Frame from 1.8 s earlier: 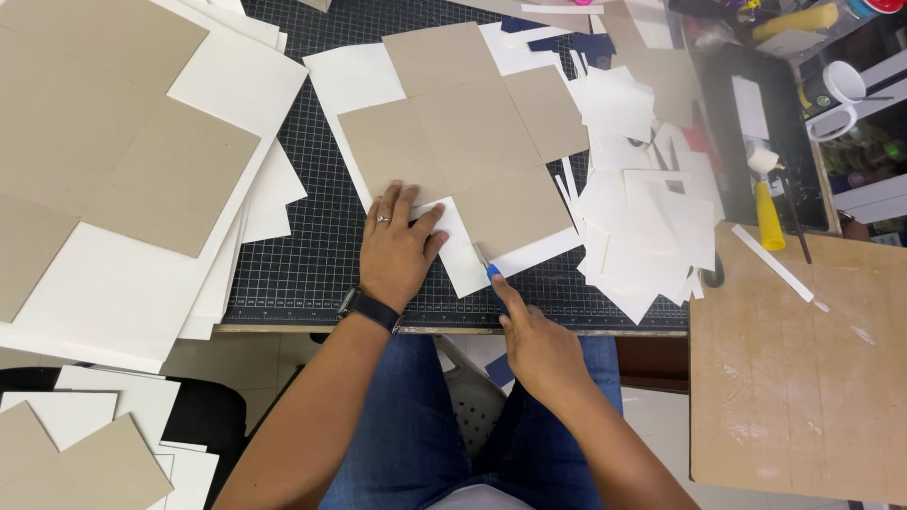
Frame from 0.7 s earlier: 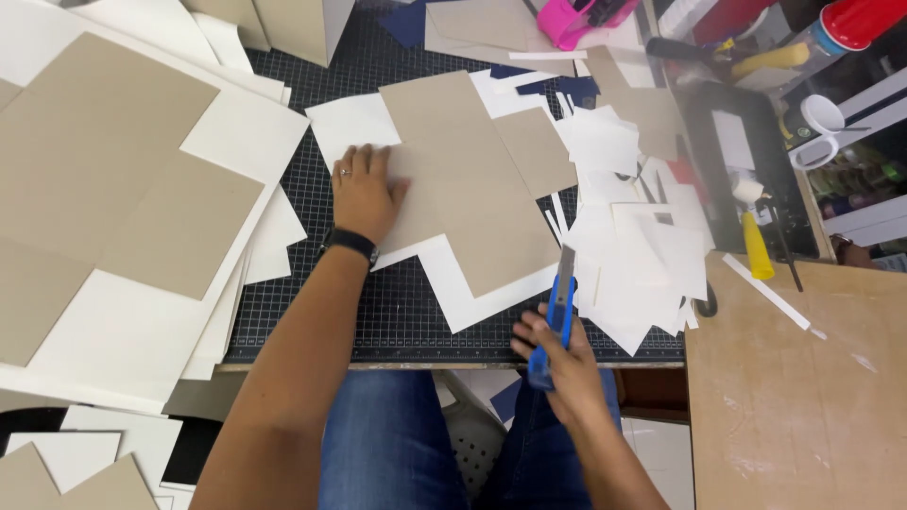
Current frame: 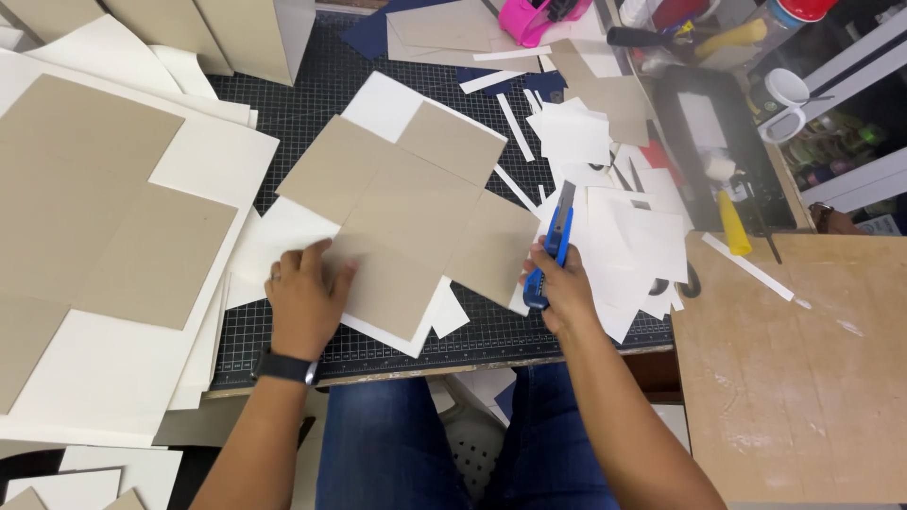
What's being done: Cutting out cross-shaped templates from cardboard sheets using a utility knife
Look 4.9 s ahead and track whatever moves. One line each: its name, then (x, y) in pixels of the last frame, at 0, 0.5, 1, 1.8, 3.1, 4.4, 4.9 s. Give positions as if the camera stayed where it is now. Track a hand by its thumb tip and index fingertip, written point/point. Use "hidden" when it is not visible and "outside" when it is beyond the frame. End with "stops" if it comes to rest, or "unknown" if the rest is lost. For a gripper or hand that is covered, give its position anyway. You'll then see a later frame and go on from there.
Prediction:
blue utility knife: (554, 248) (512, 271) (492, 352) (603, 308) (516, 292) (510, 329) (519, 375)
cross-shaped cardboard template: (411, 210) (401, 189) (401, 189) (406, 189) (429, 204) (422, 208) (422, 207)
wide white paper offcut: (448, 310) (448, 310) (443, 318) (568, 318) stops
left hand: (350, 263)/(327, 246) (399, 334)/(391, 299) (393, 346)/(393, 327) (410, 256)/(405, 240) (474, 284)/(475, 267) stops
right hand: (532, 244)/(542, 241) (497, 291)/(511, 263) (519, 390)/(498, 342) (590, 337)/(616, 286) (508, 319)/(514, 270) (512, 367)/(509, 320) (517, 409)/(518, 356)

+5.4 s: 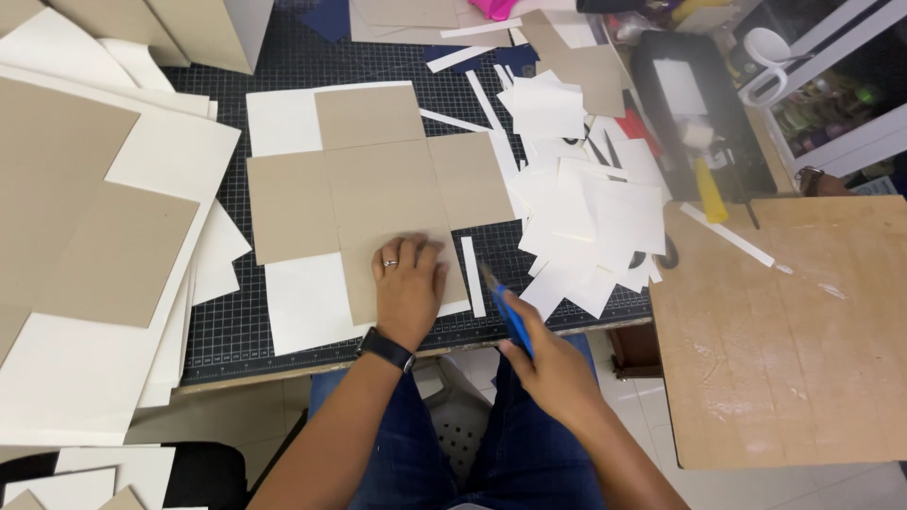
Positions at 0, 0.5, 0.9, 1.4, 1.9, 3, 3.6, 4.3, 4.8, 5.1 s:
blue utility knife: (512, 316) (575, 292) (576, 290) (495, 167) (528, 183) (500, 186) (511, 221) (523, 264) (532, 291) (561, 269)
cross-shaped cardboard template: (387, 191) (383, 194) (379, 202) (370, 214) stops
left hand: (444, 264)/(440, 247) (462, 181)/(460, 166) (472, 165)/(452, 132) (469, 194)/(456, 163) (483, 201)/(481, 184) (481, 202)/(474, 191) (481, 202)/(474, 190) (480, 201)/(473, 192) (479, 199)/(474, 188) (478, 199)/(482, 187)
right hand: (503, 344)/(508, 294) (563, 316)/(574, 272) (564, 310)/(570, 272) (491, 180)/(485, 154) (522, 197)/(528, 168) (500, 206)/(497, 182) (510, 243)/(509, 219) (522, 284)/(520, 259) (527, 312)/(526, 274) (553, 284)/(556, 247)

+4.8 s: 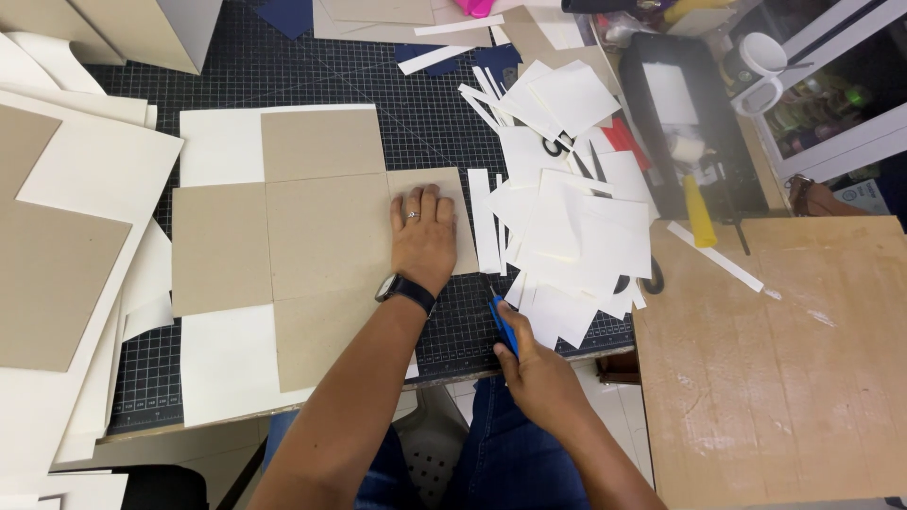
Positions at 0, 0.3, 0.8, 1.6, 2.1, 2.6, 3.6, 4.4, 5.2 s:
blue utility knife: (505, 324) (535, 306) (529, 264) (404, 313) (395, 310) (390, 305) (409, 317) (444, 350) (481, 334)
cross-shaped cardboard template: (330, 235) (330, 237) (328, 238) (362, 197) (363, 198) (361, 197) (363, 194) (362, 193) (373, 190)
left hand: (452, 217)/(447, 204) (449, 219)/(454, 206) (340, 374)/(331, 344) (356, 275)/(351, 251) (357, 274)/(351, 252) (358, 275)/(350, 253) (357, 274)/(351, 252) (356, 272)/(346, 249) (302, 205)/(282, 184)
right hand: (499, 349)/(499, 305) (525, 325)/(531, 280) (518, 279)/(529, 241) (397, 335)/(394, 289) (392, 336)/(390, 290) (393, 333)/(389, 289) (422, 351)/(412, 310) (453, 385)/(442, 336) (475, 342)/(467, 325)

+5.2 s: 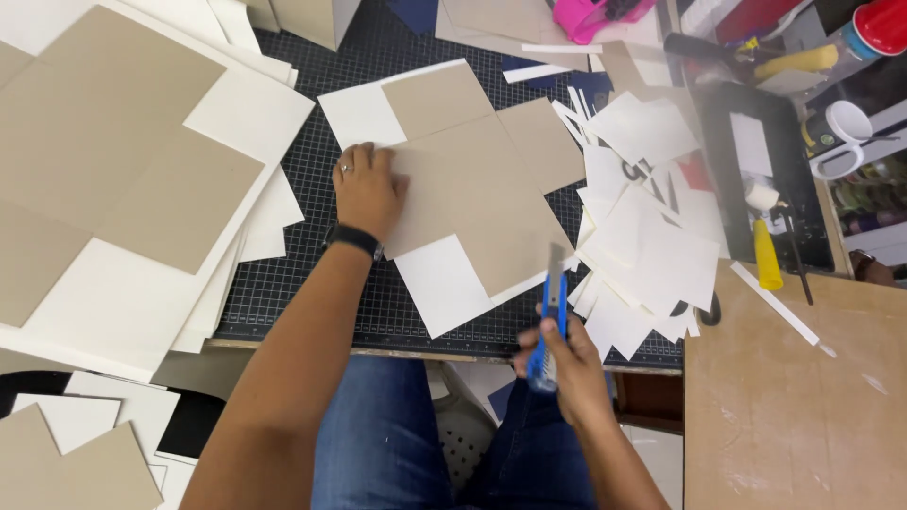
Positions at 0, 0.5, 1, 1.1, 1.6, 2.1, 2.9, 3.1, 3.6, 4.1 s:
blue utility knife: (550, 319) (568, 293) (579, 301) (580, 302) (581, 283) (552, 219) (471, 284) (466, 283) (460, 288) (460, 330)
cross-shaped cardboard template: (465, 177) (474, 191) (466, 208) (467, 204) (464, 189) (400, 189) stops
white paper corner square: hidden hidden hidden hidden (492, 323) (492, 277) (502, 270) stops
white paper corner square: hidden hidden hidden hidden (340, 201) (286, 262) stops
left hand: (400, 178)/(388, 157) (404, 177)/(370, 167) (382, 151)/(355, 129) (388, 138)/(357, 121) (362, 102)/(352, 99) (284, 179)/(229, 129) (444, 257)/(446, 243) stops
right hand: (546, 323)/(536, 310) (570, 288)/(561, 283) (582, 297)/(575, 293) (582, 296)/(575, 289) (581, 280)/(579, 276) (545, 222)/(549, 217) (465, 299)/(476, 264) (459, 301)/(472, 265) (453, 314)/(461, 281) (453, 355)/(461, 316)

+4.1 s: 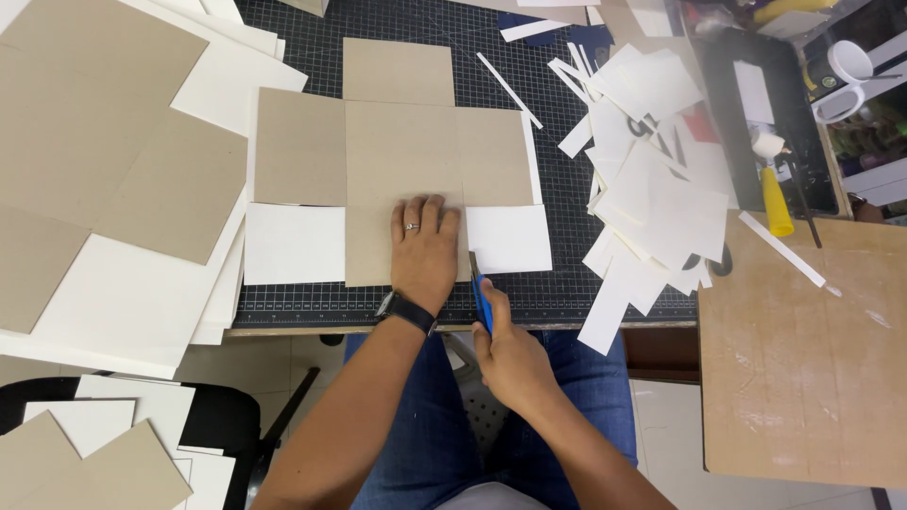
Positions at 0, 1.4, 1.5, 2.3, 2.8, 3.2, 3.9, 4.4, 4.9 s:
blue utility knife: (482, 300) (607, 237) (586, 208) (540, 141) (539, 143) (544, 166) (555, 223) (561, 248) (581, 202)
narrow white paper strip: hidden (533, 160) (533, 160) (533, 160) (533, 160) (533, 160) (533, 160) (533, 160) (555, 158)
left hand: (451, 229)/(454, 216) (497, 175)/(500, 161) (504, 156)/(507, 138) (499, 153)/(503, 137) (506, 152)/(503, 139) (507, 151)/(502, 138) (505, 149)/(501, 140) (504, 149)/(503, 139) (417, 235)/(416, 219)
right hand: (478, 326)/(481, 286) (599, 258)/(613, 219) (580, 226)/(590, 189) (537, 155)/(540, 124) (536, 160)/(536, 133) (543, 184)/(542, 157) (553, 249)/(551, 218) (558, 271)/(559, 236) (572, 220)/(577, 190)

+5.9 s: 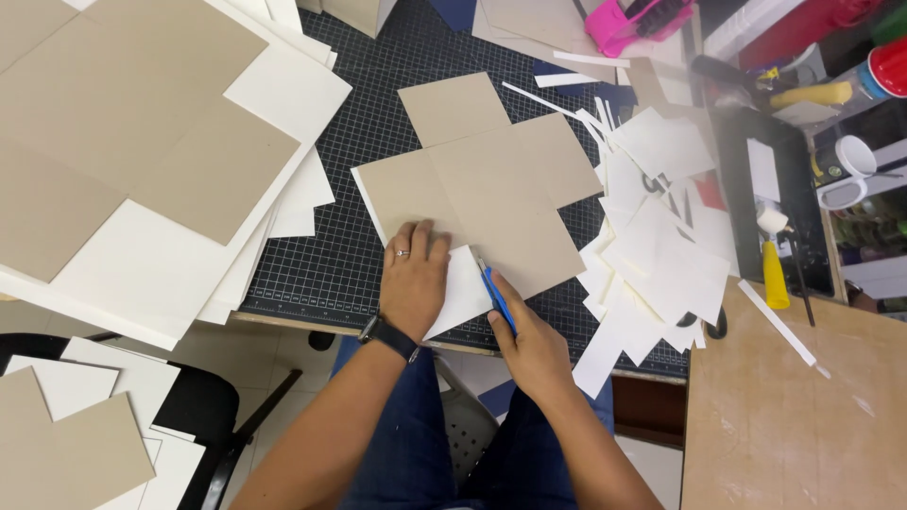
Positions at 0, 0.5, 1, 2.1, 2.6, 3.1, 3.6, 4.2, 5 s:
blue utility knife: (497, 296) (490, 289) (490, 285) (520, 350) (499, 341) (503, 350) (542, 344) (666, 356) (613, 310)
cross-shaped cardboard template: (490, 187) (489, 185) (491, 187) (493, 186) (496, 186) (496, 186) (496, 186) (491, 192) (454, 168)
white paper corner square: (456, 292) (457, 291) (460, 292) (459, 293) (450, 291) (422, 304) (460, 330) (623, 360) hidden
left hand: (445, 258)/(447, 238) (444, 258)/(445, 241) (443, 256)/(444, 239) (441, 253)/(444, 238) (444, 368)/(451, 287) (405, 351)/(410, 337) (451, 390)/(451, 370) (463, 110)/(433, 72) (325, 147)/(326, 144)
right hand: (491, 317)/(496, 270) (489, 314)/(492, 270) (497, 315)/(494, 275) (523, 380)/(522, 333) (499, 369)/(499, 320) (474, 366)/(486, 360) (501, 357)/(525, 337) (633, 348)/(650, 344) (583, 308)/(596, 302)

